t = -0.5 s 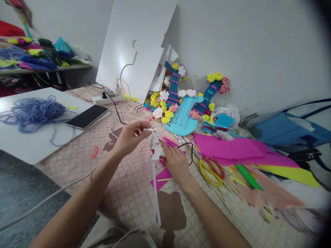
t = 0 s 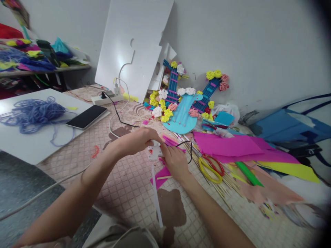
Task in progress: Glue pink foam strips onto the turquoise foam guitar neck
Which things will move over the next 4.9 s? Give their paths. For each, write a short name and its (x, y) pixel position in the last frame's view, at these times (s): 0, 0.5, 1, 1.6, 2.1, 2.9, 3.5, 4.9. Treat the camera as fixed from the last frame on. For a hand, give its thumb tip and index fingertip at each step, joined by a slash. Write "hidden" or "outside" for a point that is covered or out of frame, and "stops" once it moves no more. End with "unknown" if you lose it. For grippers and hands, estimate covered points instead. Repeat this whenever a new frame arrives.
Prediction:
white hot glue gun: (155, 150) (155, 153) (153, 148) (154, 147) (171, 136) (172, 136) (186, 132) (185, 131)
crumpled white tissue: (153, 136) (158, 143) (147, 126) (147, 125) (146, 131) (154, 134) (153, 141) hidden
left hand: (153, 143)/(166, 146) (158, 144)/(162, 147) (149, 128)/(153, 126) (150, 129)/(151, 124) (148, 132)/(144, 131) (159, 133)/(156, 135) (153, 139)/(152, 142) (142, 113)/(142, 113)
right hand: (162, 153)/(161, 143) (160, 153)/(161, 148) (158, 157)/(161, 147) (160, 155)/(161, 147) (167, 146)/(167, 146) (167, 145)/(168, 151) (181, 139)/(182, 149) (180, 137)/(182, 146)

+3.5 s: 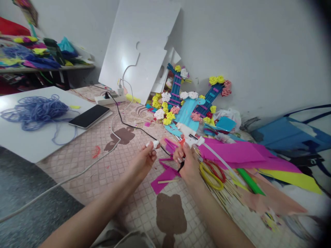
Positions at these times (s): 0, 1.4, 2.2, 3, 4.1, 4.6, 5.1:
white hot glue gun: (190, 136) (188, 135) (186, 134) (185, 134) (176, 116) (157, 113) (154, 116)
crumpled white tissue: (156, 144) hidden hidden hidden hidden hidden (140, 118)
left hand: (156, 141)/(155, 145) (145, 114)/(144, 115) (147, 116)/(146, 112) (148, 113)/(148, 109) (153, 120)/(153, 118) (139, 113)/(139, 112) (141, 116)/(141, 119)
right hand: (184, 143)/(185, 154) (183, 141)/(185, 150) (180, 142)/(181, 148) (180, 142)/(180, 144) (171, 123)/(172, 126) (153, 119)/(154, 119) (151, 124)/(155, 118)

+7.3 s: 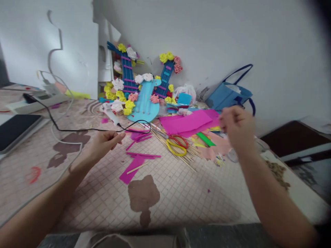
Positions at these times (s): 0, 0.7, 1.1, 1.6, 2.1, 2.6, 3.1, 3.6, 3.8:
white hot glue gun: (110, 114) (110, 114) (110, 114) (110, 114) (110, 114) (110, 114) (113, 104) (144, 108) (154, 112)
small pink foam rectangle: (132, 169) (132, 169) (132, 169) (136, 163) (133, 168) (130, 170) stops
left hand: (125, 137)/(118, 145) (130, 163)/(131, 162) (131, 160)/(135, 159) (135, 172)/(133, 173) (129, 171)/(125, 176) (120, 163)/(122, 167) (111, 156)/(114, 159) (109, 127)/(113, 126) unknown
right hand: (221, 114)/(213, 115) (136, 165)/(136, 162) (137, 156)/(138, 161) (159, 143)/(160, 148) (146, 150)/(149, 156) (121, 121)/(120, 118) (116, 112)/(116, 109) (138, 119)/(142, 120) (147, 123)/(150, 130)

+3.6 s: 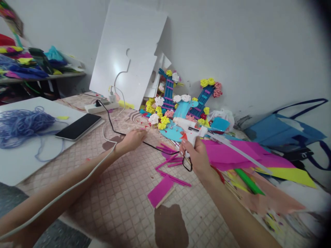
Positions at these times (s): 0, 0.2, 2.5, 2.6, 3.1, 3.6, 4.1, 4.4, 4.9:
white hot glue gun: (190, 130) (202, 137) hidden hidden (199, 156) (200, 155) (206, 147) (202, 147) (200, 149)
small pink foam rectangle: (160, 191) (160, 191) (160, 191) (160, 191) (160, 191) (168, 201) (170, 190) (154, 177) (135, 184)
right hand: (182, 139)/(185, 141) (192, 147)/(194, 155) unknown

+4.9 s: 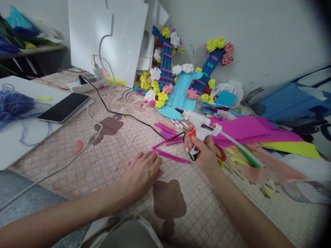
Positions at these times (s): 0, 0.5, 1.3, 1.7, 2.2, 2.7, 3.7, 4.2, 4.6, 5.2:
white hot glue gun: (201, 124) (194, 132) (192, 141) (190, 144) (186, 145) (183, 149) (170, 162) (158, 175) (153, 174) (153, 170)
small pink foam rectangle: (130, 164) (146, 162) (146, 162) (138, 160) (142, 155) (142, 156) (140, 161) (141, 160) stops
short wooden stick: hidden (144, 154) (143, 164) (138, 163) (139, 153) (138, 154) (134, 160) stops
left hand: (161, 171)/(159, 171) (137, 158)/(136, 163) (138, 157)/(136, 161) (130, 157)/(129, 158) (132, 159)/(128, 165) (136, 158)/(129, 166) (133, 159)/(139, 158) stops
right hand: (191, 137)/(189, 138) (187, 144)/(186, 152) (183, 154)/(182, 158) (181, 157)/(182, 162) (178, 159)/(178, 162) (176, 163)/(175, 159) (169, 170)/(174, 173) (160, 181)/(162, 180) (155, 180)/(159, 181) (153, 177)/(161, 177)

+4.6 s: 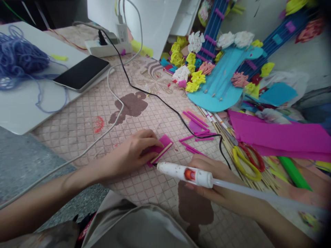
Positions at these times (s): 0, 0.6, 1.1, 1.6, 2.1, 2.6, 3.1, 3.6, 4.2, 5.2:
white hot glue gun: (185, 174) (185, 169) (191, 173) (189, 172) (184, 170) (193, 159) (200, 149) (191, 160) (180, 173) (216, 155)
right hand: (188, 183)/(193, 184) (187, 180)/(195, 180) (191, 183)/(202, 185) (190, 182)/(201, 184) (186, 179)/(194, 181) (194, 170)/(194, 166) (200, 161)/(197, 156) (192, 173)/(188, 165) (182, 183)/(187, 185) (214, 167)/(220, 185)

